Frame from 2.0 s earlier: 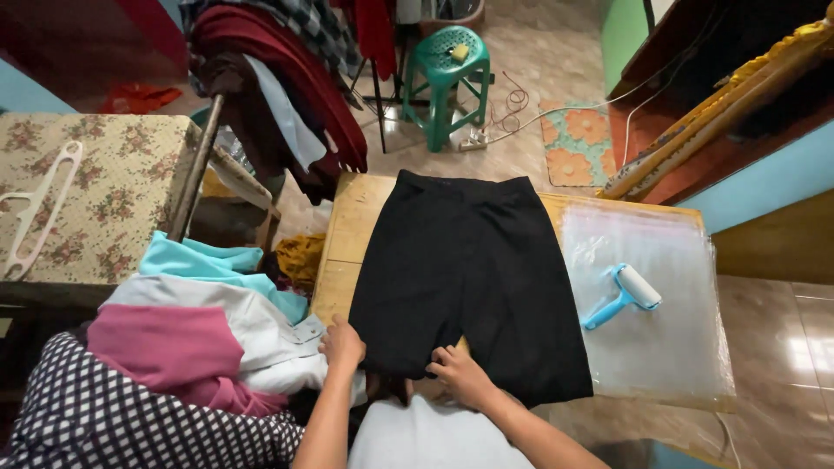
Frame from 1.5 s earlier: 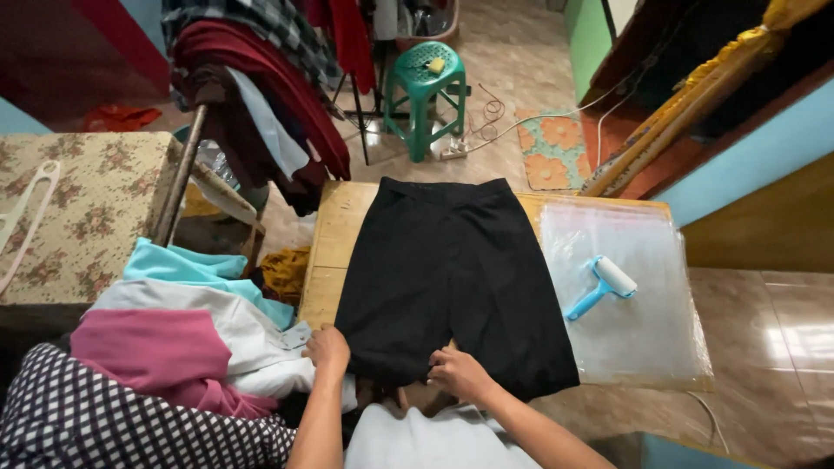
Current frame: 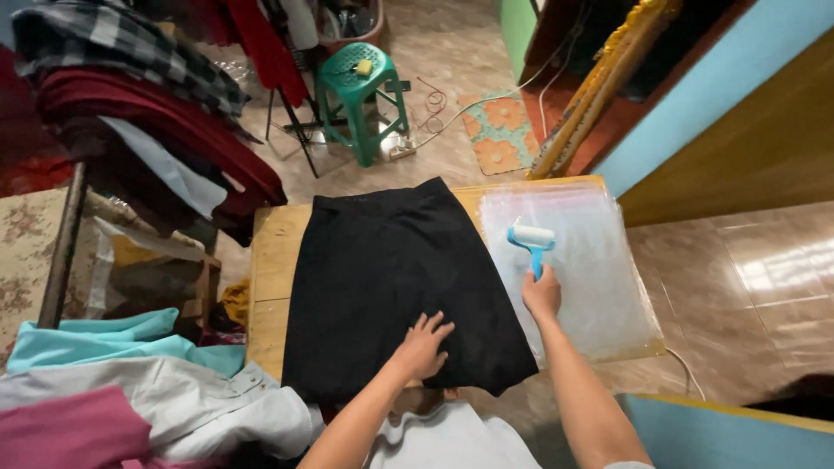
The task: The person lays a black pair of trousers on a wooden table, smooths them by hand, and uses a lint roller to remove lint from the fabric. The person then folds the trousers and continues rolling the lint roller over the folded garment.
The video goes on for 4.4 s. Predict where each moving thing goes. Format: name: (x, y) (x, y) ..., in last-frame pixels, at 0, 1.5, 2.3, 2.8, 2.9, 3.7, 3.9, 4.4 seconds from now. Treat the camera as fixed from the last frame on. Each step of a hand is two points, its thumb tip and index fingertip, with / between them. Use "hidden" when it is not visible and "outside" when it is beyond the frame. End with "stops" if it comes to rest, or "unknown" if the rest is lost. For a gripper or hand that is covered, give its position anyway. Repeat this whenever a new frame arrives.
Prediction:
blue and white lint roller: (533, 246) (412, 215) (392, 230) (362, 226) (364, 239) (342, 252) (328, 230) (327, 257)
right hand: (532, 272)/(540, 266) (422, 249)/(420, 221) (401, 263)/(398, 234) (372, 263)/(368, 233) (372, 273)/(370, 244) (348, 285)/(348, 255) (340, 263)/(336, 232) (338, 293)/(334, 258)

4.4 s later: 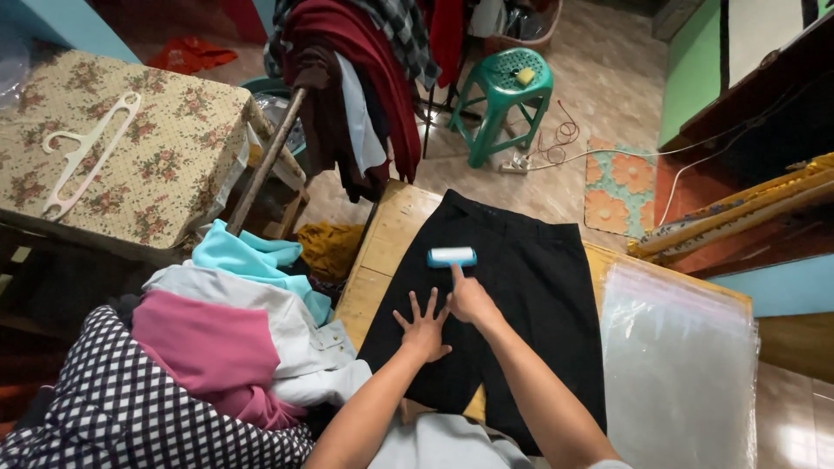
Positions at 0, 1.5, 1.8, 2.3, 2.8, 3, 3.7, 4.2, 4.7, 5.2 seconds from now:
blue and white lint roller: (453, 263) (426, 274) (430, 305) (415, 317) (404, 357) (413, 379) (445, 407) (451, 369) (471, 299) (454, 333)
left hand: (449, 351)/(448, 305) (380, 328)/(373, 305) (370, 326)/(365, 312) (368, 328)/(366, 323) (371, 329)/(368, 327) (378, 328)/(365, 323) (403, 346)/(394, 327) (410, 355)/(401, 346) (409, 357)/(400, 348) (412, 353)/(400, 338)
right hand: (448, 300)/(455, 265) (443, 314)/(432, 280) (454, 342)/(437, 309) (445, 354)/(422, 322) (440, 388)/(414, 362) (444, 405)/(420, 385) (451, 449)/(445, 431) (440, 405)/(454, 374) (456, 334)/(470, 308) (441, 370)/(453, 337)

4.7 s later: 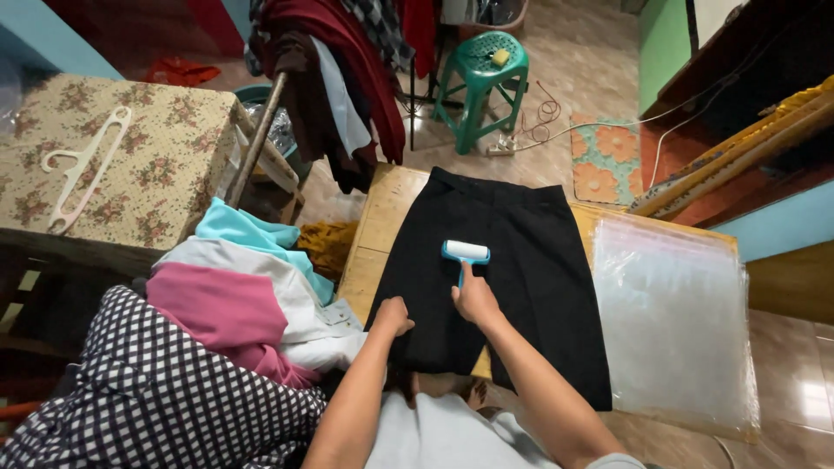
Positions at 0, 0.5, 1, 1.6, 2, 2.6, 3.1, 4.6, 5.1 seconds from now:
blue and white lint roller: (465, 259) (452, 293) (468, 230) (453, 232) (453, 218) (438, 223) (438, 221) (401, 309) (401, 314)
left hand: (413, 325)/(403, 317) (415, 322)/(403, 309) (412, 325)/(399, 307) (412, 326)/(400, 305) (413, 326)/(400, 305) (410, 326)/(400, 306) (410, 325)/(400, 307) (365, 309)/(366, 308) (360, 314)/(361, 311)
right hand: (454, 292)/(465, 268) (443, 328)/(452, 297) (458, 258)/(468, 237) (447, 263)/(455, 238) (445, 250)/(454, 225) (432, 254)/(440, 229) (434, 254)/(439, 227) (418, 366)/(409, 320) (429, 353)/(409, 323)

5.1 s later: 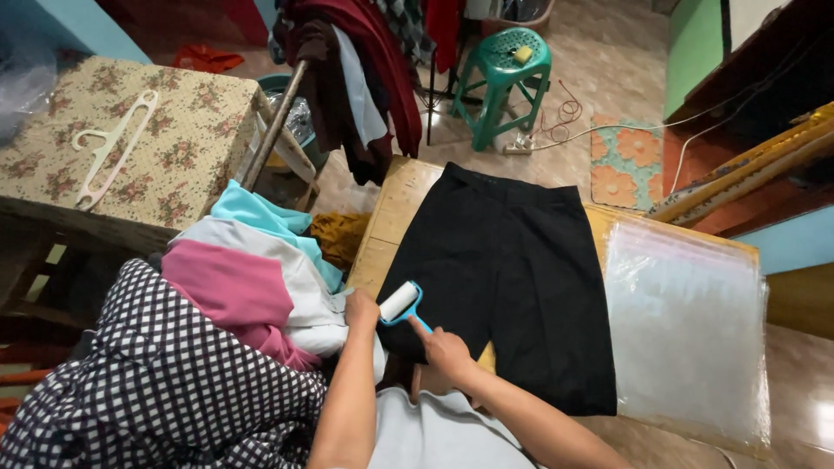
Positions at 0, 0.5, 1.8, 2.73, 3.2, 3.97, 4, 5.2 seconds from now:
blue and white lint roller: (405, 307) (411, 279) (427, 228) (460, 263) (468, 213) (452, 242) (452, 244) (498, 346)
left hand: (366, 305)/(367, 303) (366, 303)/(367, 300) (405, 329)/(382, 304) (408, 327)/(382, 304) (406, 328)/(381, 305) (406, 328)/(380, 303) (406, 327)/(380, 303) (449, 330)/(448, 313)
right hand: (431, 348)/(413, 317) (433, 322)/(418, 290) (435, 267)/(430, 234) (467, 292)/(460, 266) (473, 249)/(471, 221) (463, 286)/(458, 254) (464, 288)/(458, 255) (500, 383)/(507, 360)

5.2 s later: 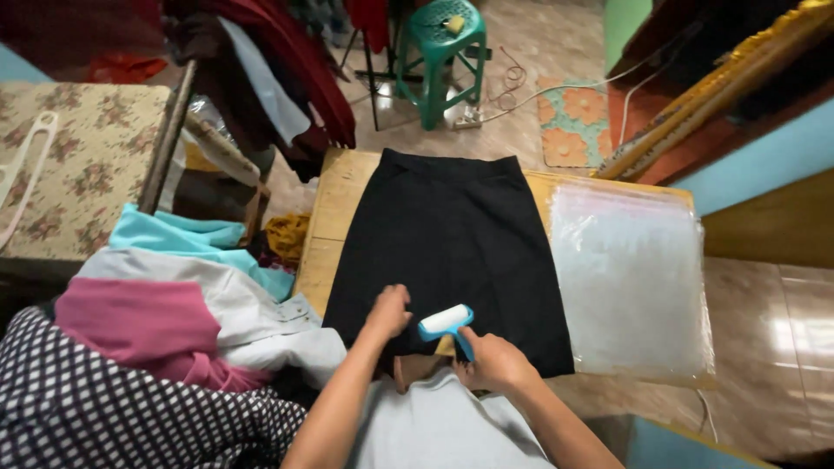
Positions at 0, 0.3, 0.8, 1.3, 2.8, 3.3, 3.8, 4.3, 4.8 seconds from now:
blue and white lint roller: (451, 327) (510, 334) (552, 325) (550, 312) (527, 221) (505, 234) (500, 201) (476, 207) (484, 264)
left hand: (410, 316)/(407, 300) (456, 324)/(456, 310) (481, 358)/(492, 308) (480, 356)/(492, 307) (467, 321)/(469, 272) (467, 320)/(469, 271) (469, 319)/(468, 269) (468, 318)/(468, 269) (459, 307)/(445, 264)
right hand: (456, 363)/(462, 339) (505, 374)/(510, 357) (532, 359)/(554, 338) (536, 352)/(554, 322) (518, 255)/(528, 230) (498, 262)/(507, 239) (491, 234)/(501, 207) (475, 238)/(478, 211) (487, 297)/(484, 266)

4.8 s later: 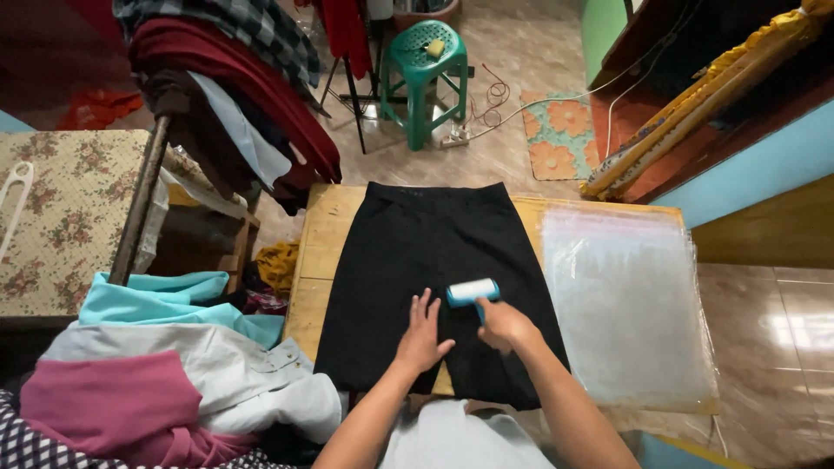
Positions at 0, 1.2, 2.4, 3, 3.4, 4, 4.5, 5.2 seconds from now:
black trousers: (439, 289) (439, 289) (439, 289) (439, 289) (437, 287) (434, 291) (409, 291) (405, 291)
blue and white lint roller: (476, 298) (492, 378) (511, 305) (606, 312) stops
left hand: (452, 345)/(437, 301) (445, 349)/(440, 306) (445, 349)/(440, 307) (444, 350)/(439, 306) (445, 350)/(439, 307) (443, 350)/(439, 309) (452, 332)/(439, 322) (435, 391)/(437, 369)
right hand: (481, 334)/(476, 300) (508, 423)/(495, 382) (512, 349)/(516, 314) (582, 342)/(597, 325) (552, 347)/(566, 343) (525, 350)/(532, 353) (425, 367)/(424, 365) (491, 260)/(499, 278)

